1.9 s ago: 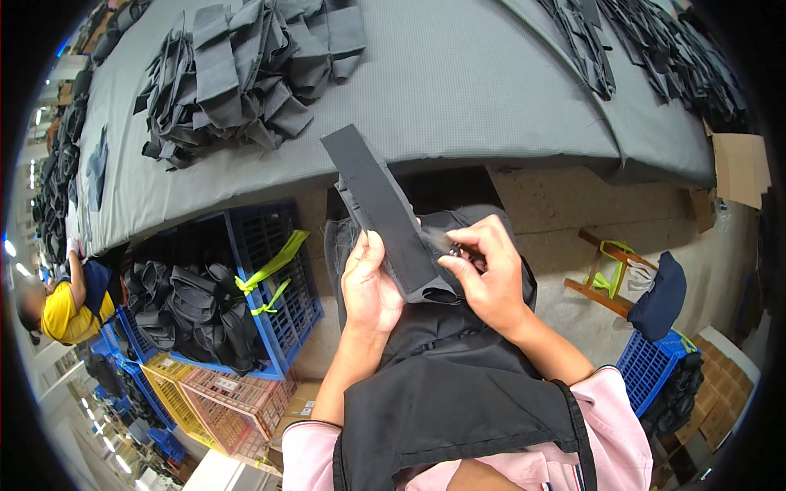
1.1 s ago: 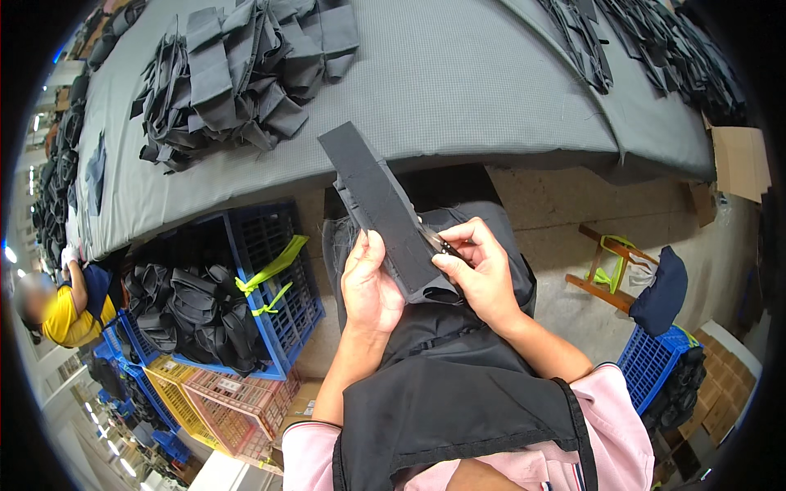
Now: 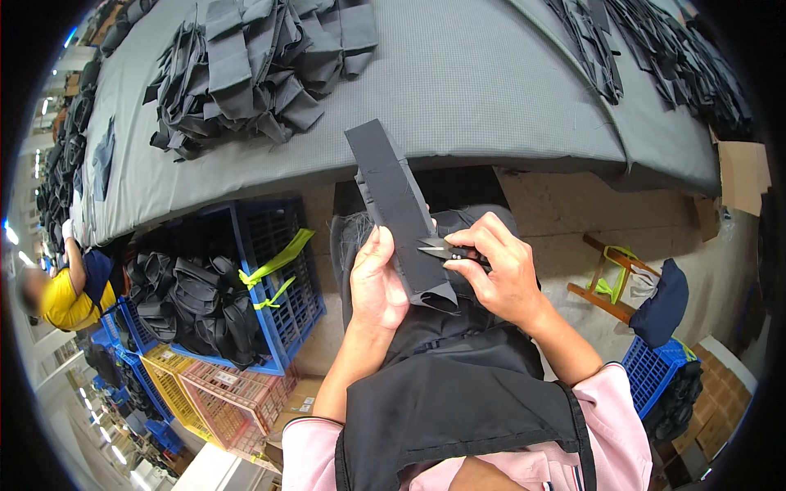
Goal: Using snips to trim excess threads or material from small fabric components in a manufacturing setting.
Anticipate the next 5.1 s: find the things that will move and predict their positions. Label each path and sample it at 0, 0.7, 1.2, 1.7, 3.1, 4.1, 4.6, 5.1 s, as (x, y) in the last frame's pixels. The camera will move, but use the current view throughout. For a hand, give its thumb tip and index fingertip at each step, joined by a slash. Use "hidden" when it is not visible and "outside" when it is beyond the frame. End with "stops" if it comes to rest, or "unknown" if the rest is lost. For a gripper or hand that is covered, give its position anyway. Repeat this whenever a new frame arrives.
dark gray fabric strip with loops: (398, 216) (405, 215) (404, 216) (403, 216) (404, 226) (401, 231) (401, 229) (420, 230)
black thread snips: (451, 252) (455, 251) (456, 250) (456, 260) (454, 263) (422, 280) (439, 274) (455, 263)
right hand: (452, 263)/(457, 241) (455, 259)/(460, 241) (460, 258)/(464, 242) (460, 267)/(465, 250) (459, 270)/(460, 255) (421, 287)/(421, 269) (424, 288)/(429, 260) (434, 279)/(432, 262)

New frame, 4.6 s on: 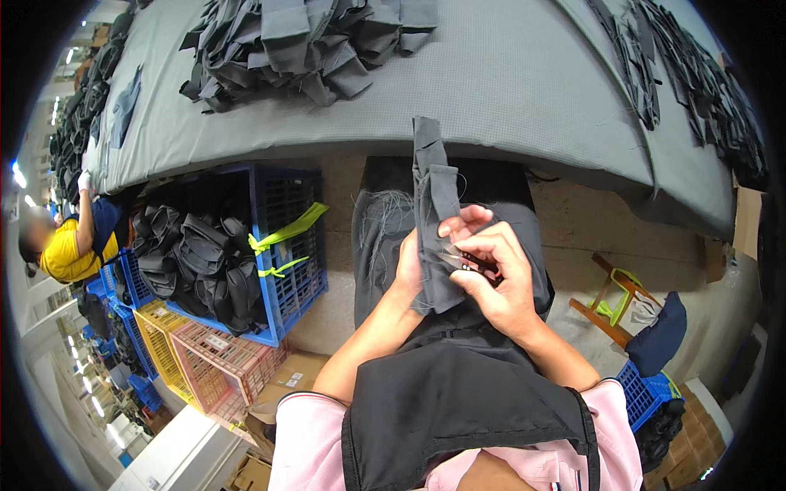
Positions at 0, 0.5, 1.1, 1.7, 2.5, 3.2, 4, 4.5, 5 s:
dark gray fabric strip with loops: (434, 211) (457, 214) (461, 217) (463, 221) (472, 231) (467, 242) (471, 253) (471, 256) (477, 233)
black thread snips: (468, 261) (484, 253) (516, 213) (521, 222) (525, 208) (533, 203) (531, 207) (527, 221) (547, 225)
left hand: (428, 210)/(449, 233) (435, 210)/(470, 192) (444, 211)/(469, 211) (447, 214)/(471, 216) (462, 234)/(477, 233) (468, 215)/(484, 187) (478, 227)/(496, 206) (486, 238)/(495, 211) (497, 245)/(496, 197)
right hand: (450, 273)/(460, 246) (461, 266)/(461, 249) (508, 223)/(520, 199) (513, 228)/(522, 210) (511, 216)/(524, 195) (524, 211)/(529, 198) (526, 212)/(528, 206) (525, 223)/(529, 211) (543, 225)/(544, 212)

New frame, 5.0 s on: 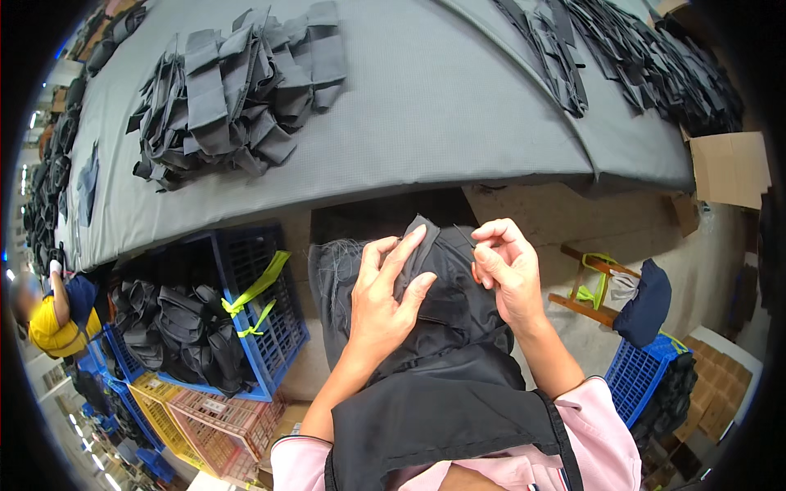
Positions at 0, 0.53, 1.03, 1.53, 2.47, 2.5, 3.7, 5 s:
dark gray fabric strip with loops: (411, 270) (449, 272) (410, 259) (416, 265) (419, 272) (419, 272) (411, 257) (394, 252)
black thread snips: (479, 245) (502, 203) (461, 252) (462, 254) (434, 255) (434, 255) (453, 274) (438, 263)
left hand: (434, 277)/(422, 233) (411, 283)/(405, 210) (415, 256)/(420, 244) (420, 266)/(424, 244) (426, 276)/(427, 246) (426, 276)/(427, 246) (416, 261)/(409, 247) (400, 260)/(385, 229)
right hand: (473, 248)/(475, 234) (473, 211)/(470, 213) (453, 263)/(461, 238) (460, 256)/(461, 237) (436, 263)/(435, 241) (436, 263)/(435, 241) (433, 276)/(429, 268) (434, 271)/(440, 250)

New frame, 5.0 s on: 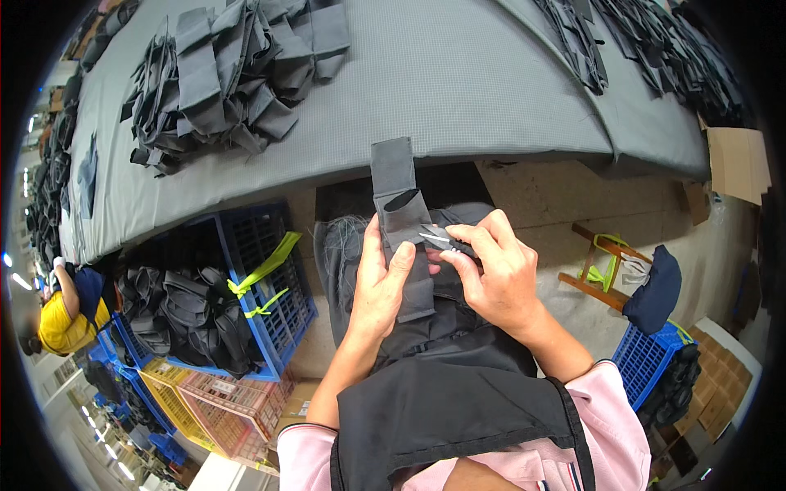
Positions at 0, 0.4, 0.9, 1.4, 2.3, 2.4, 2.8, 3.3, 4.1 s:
dark gray fabric strip with loops: (404, 231) (404, 229) (406, 228) (415, 247) (399, 252) (393, 249) (369, 246) (349, 255) (416, 174)
black thread snips: (452, 243) (448, 245) (461, 244) (439, 255) (420, 250) (411, 247) (379, 239) (369, 240) (494, 170)
left hand: (411, 240)/(395, 205) (411, 240)/(394, 204) (413, 237)/(401, 207) (414, 262)/(412, 225) (398, 269)/(412, 235) (391, 266)/(404, 231) (364, 261)/(379, 228) (348, 264)/(385, 233) (413, 182)/(423, 162)
right hand: (447, 252)/(454, 229) (447, 253)/(453, 232) (455, 247)/(461, 229) (446, 264)/(441, 243) (429, 262)/(426, 238) (419, 260)/(418, 235) (388, 249)/(386, 224) (378, 253)/(367, 227) (485, 182)/(499, 156)

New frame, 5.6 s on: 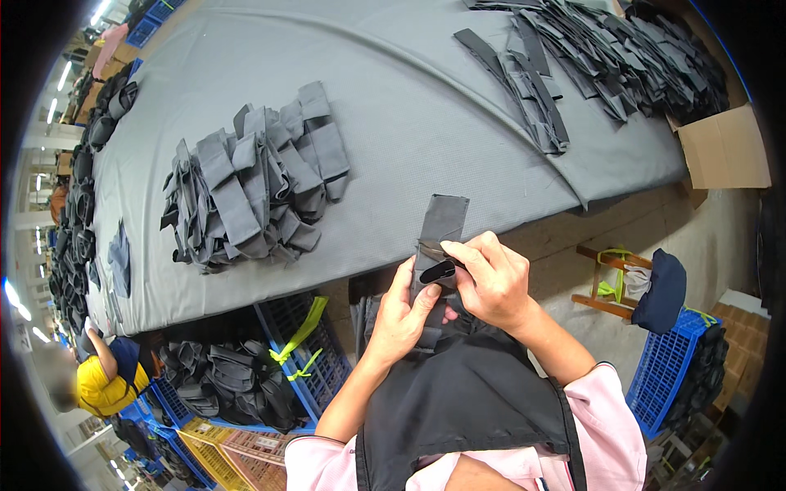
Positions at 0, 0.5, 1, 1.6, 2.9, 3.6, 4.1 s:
dark gray fabric strip with loops: (435, 268) (439, 276) (383, 252) (391, 257) hidden (392, 252) (391, 252)
black thread snips: (446, 257) (453, 267) (455, 308) (445, 313) (435, 318) (447, 322) (448, 325)
left hand: (437, 285)/(431, 253) (439, 289)/(434, 258) (362, 231)/(378, 220) (368, 231)/(384, 227) unknown
right hand: (463, 265)/(451, 244) (456, 269)/(456, 250) (456, 314)/(456, 298) (447, 320)/(446, 305) (443, 324)/(441, 312) (447, 329)/(444, 313) (449, 333)/(446, 318)

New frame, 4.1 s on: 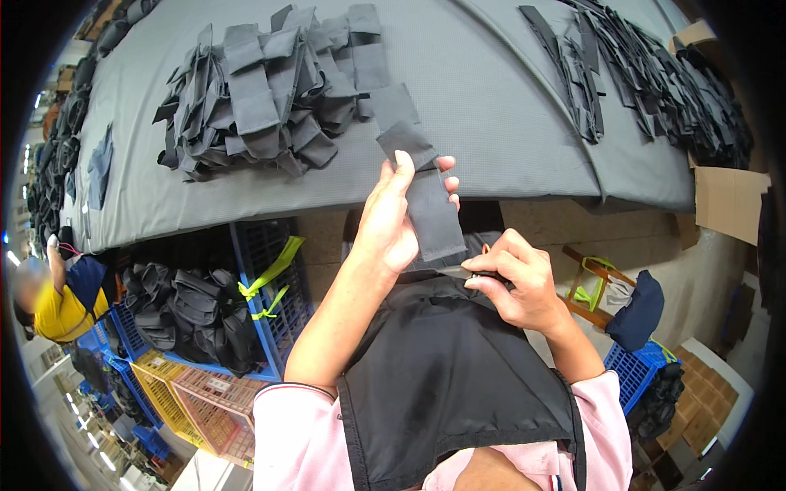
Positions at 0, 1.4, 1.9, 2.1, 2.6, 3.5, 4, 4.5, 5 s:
dark gray fabric strip with loops: (421, 182) (426, 181) (423, 187) (425, 190) (437, 188) (439, 193) (440, 195) (434, 190) (428, 191)
black thread snips: (470, 274) (481, 255) (441, 327) (435, 302) (473, 252) (453, 256) (469, 257) (478, 258) (477, 250)
left hand: (400, 151)/(422, 154) (412, 159)/(431, 163) (409, 150)/(428, 162) (413, 153)/(423, 162) (428, 164)/(433, 166) (427, 169)/(436, 177) (428, 170)/(438, 180) (414, 170)/(424, 176) (404, 171)/(425, 184)
right hand: (467, 283)/(471, 265) (478, 262)/(482, 234) (450, 290)/(442, 282) (443, 289)/(437, 276) (476, 263)/(477, 239) (458, 267)/(462, 250) (466, 264)/(477, 248) (453, 262)/(462, 255) (451, 257)/(455, 258)

